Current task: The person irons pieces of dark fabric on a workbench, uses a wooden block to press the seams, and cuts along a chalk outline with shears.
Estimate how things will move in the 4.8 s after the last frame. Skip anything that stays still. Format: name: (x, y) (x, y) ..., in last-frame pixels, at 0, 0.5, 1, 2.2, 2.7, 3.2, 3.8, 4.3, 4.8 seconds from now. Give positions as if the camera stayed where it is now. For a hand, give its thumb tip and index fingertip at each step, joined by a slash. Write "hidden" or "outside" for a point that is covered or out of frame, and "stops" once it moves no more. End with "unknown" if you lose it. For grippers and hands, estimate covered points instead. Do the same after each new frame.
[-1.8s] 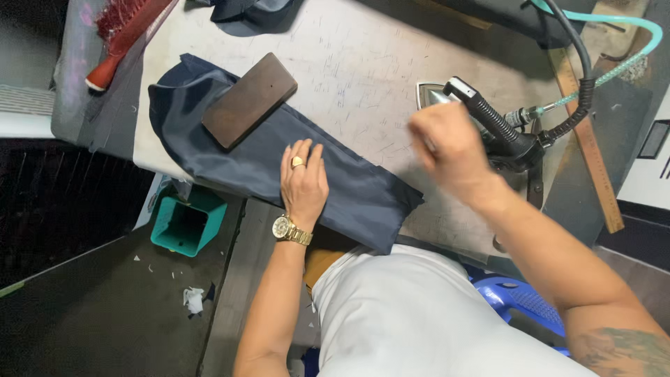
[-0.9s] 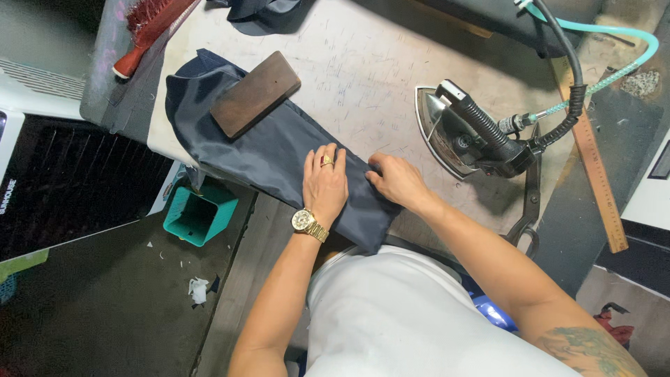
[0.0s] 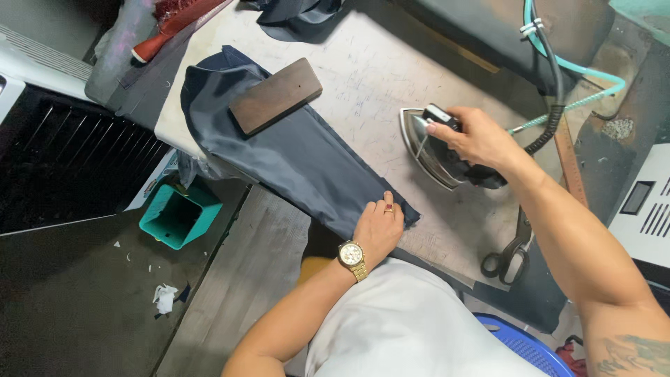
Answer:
steam iron with black handle: (448, 152) (329, 152) (325, 153) (344, 152) (345, 145) (392, 111) (412, 104) stops
brown wooden pressing block: (275, 96) (275, 96) (275, 96) (275, 96) (275, 96) (275, 96) (263, 97) (327, 134) (343, 166)
left hand: (395, 217)/(395, 205) (392, 215)/(391, 205) (394, 221)/(392, 205) (393, 207)/(393, 205) (395, 206)/(393, 206) (396, 219)/(396, 207) (390, 222)/(394, 229) (396, 220)/(395, 218) (291, 140)/(294, 127)
right hand: (429, 129)/(439, 130) (307, 136)/(327, 129) (299, 136)/(319, 128) (318, 131)/(336, 130) (312, 129)/(331, 127) (372, 69)/(372, 49) (283, 124)/(277, 92) (331, 168)/(347, 142) (353, 192)/(350, 165)

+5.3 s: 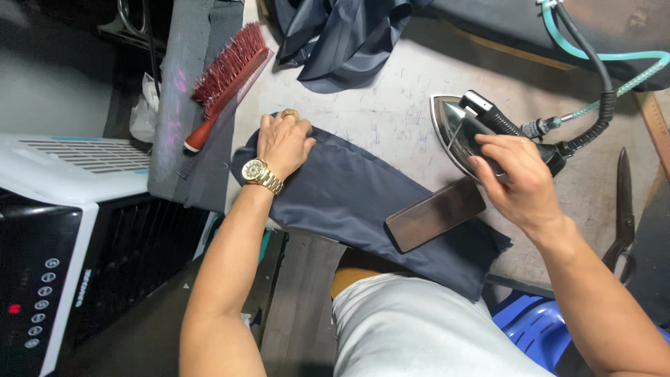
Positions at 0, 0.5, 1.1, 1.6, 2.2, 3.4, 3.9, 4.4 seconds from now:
steam iron with black handle: (484, 131) (484, 131) (484, 131) (484, 131) (447, 141) (336, 147) (357, 172) (293, 154)
red bristle hand brush: (228, 82) (228, 82) (228, 82) (228, 82) (228, 82) (228, 82) (228, 82) (214, 72)
left hand: (313, 140)/(304, 135) (260, 111)/(260, 118) (273, 119)/(261, 115) (277, 120)/(275, 110) (285, 144)/(282, 117) (264, 138)/(272, 116) (264, 137)/(272, 116) (231, 118)/(236, 103)
right hand: (472, 159)/(480, 152) (504, 140)/(516, 133) (409, 184)/(408, 182) (387, 188)/(386, 177) (437, 137)/(445, 129) (307, 140)/(327, 132) (331, 199)/(352, 180) (263, 178)/(286, 160)

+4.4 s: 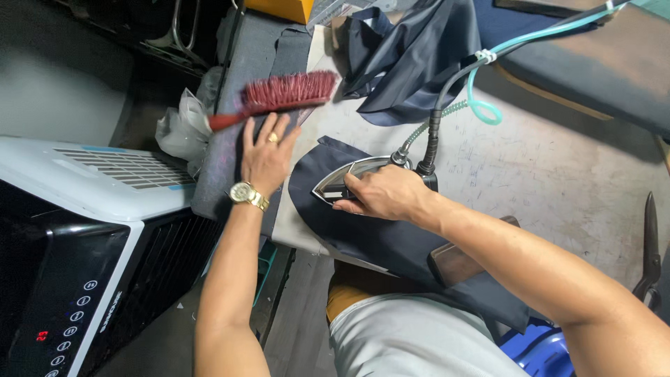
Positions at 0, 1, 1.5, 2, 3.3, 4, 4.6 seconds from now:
steam iron with black handle: (361, 182) (340, 147) (343, 140) (337, 103) (627, 210) (656, 215) (656, 215)
brown wooden pressing block: (461, 260) (481, 252) (462, 235) (348, 166) (506, 122) stops
navy lined sleeve with white patches: (393, 239) (393, 239) (393, 239) (393, 239) (393, 239) (395, 228) (462, 179)
left hand: (292, 141)/(299, 127) (469, 275)/(472, 256) (462, 224)/(458, 229) (343, 194)/(343, 172) (493, 193)/(517, 174) (352, 171)/(354, 160) (350, 194)/(360, 192)
right hand: (342, 206)/(359, 188) (306, 167)/(317, 143) (305, 163)/(318, 141) (296, 123)/(314, 99) (665, 183)/outside (522, 270)/(520, 261) (640, 265)/(625, 264)

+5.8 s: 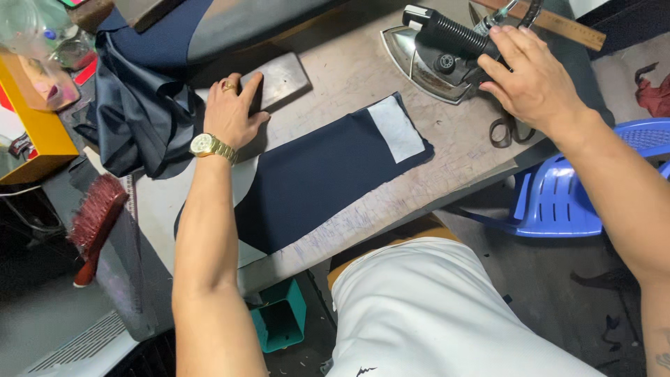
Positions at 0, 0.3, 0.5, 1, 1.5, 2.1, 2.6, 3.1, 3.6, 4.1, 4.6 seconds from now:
steam iron with black handle: (440, 58) (431, 56) (439, 64) (371, 179) (359, 184) (366, 187) (328, 214) (351, 186) (427, 209) (433, 212) (354, 233)
brown wooden pressing block: (272, 86) (366, 167) (369, 200) (254, 243) (253, 245) (253, 242) (242, 256) (240, 253) (368, 185) (358, 172) (346, 175)
left hand: (266, 116)/(259, 75) (353, 194)/(352, 169) (357, 222)/(360, 203) (272, 262)/(248, 251) (269, 260)/(247, 252) (268, 258)/(245, 251) (261, 270)/(234, 268) (262, 266)/(234, 262) (365, 209)/(362, 189) (334, 192)/(348, 169) (240, 268)/(225, 251)
right hand: (482, 83)/(484, 59) (445, 64)/(448, 28) (428, 52)/(434, 44) (355, 195)/(382, 178) (333, 202)/(362, 186) (345, 213)/(369, 192) (307, 258)/(319, 227) (322, 208)/(352, 192) (416, 245)/(436, 222) (426, 245)/(452, 223) (334, 258)/(356, 240)

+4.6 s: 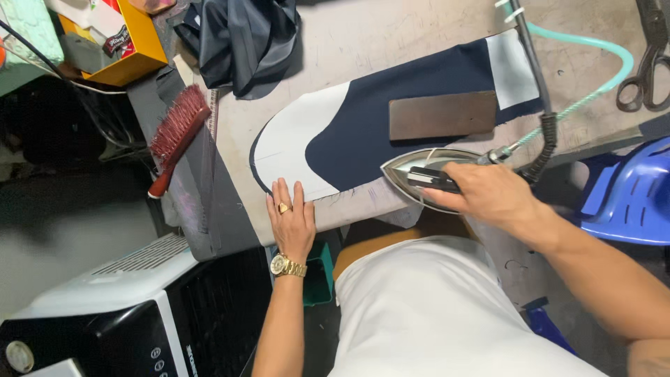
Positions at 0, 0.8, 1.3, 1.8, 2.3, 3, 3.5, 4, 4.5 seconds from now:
steam iron with black handle: (440, 180) (300, 163) (366, 193) (521, 184) (526, 140) (390, 129) (398, 135) (304, 197) (383, 142)
brown wooden pressing block: (442, 115) (442, 115) (442, 115) (461, 113) (405, 161) (303, 197) (249, 226) (237, 233) (301, 179)
left hand: (310, 201)/(298, 182) (243, 234)/(235, 220) (253, 228)/(246, 219) (446, 133)/(459, 96) (402, 180)/(392, 158) (323, 213)/(297, 201) (273, 234)/(245, 233) (257, 239)/(231, 240) (317, 195)/(296, 183)
right hand: (427, 195)/(451, 182) (246, 187)/(270, 172) (330, 228)/(345, 206) (519, 197)/(539, 183) (549, 132)/(564, 128) (372, 137)/(399, 123) (367, 146)/(385, 132) (266, 228)/(279, 208) (353, 151)/(372, 134)

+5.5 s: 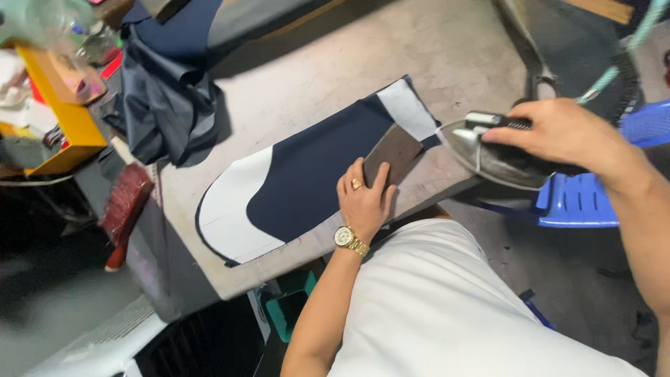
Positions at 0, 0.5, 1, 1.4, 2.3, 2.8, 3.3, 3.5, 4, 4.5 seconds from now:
steam iron with black handle: (505, 152) (484, 93) (462, 32) stops
brown wooden pressing block: (389, 159) (243, 232) (189, 292) stops
navy lined sleeve with white patches: (314, 173) (314, 173) (314, 173) (320, 167) (336, 125) (305, 178) (294, 172) (280, 187) (297, 177) (311, 173)
left hand: (390, 184)/(384, 166) (263, 245)/(238, 239) (209, 267)/(193, 264) (223, 246)/(221, 249) (161, 266)/(167, 245) (210, 199)/(207, 187) (303, 199)/(306, 190) (322, 170)/(335, 163) (347, 160)/(352, 160) (259, 208)/(250, 204)

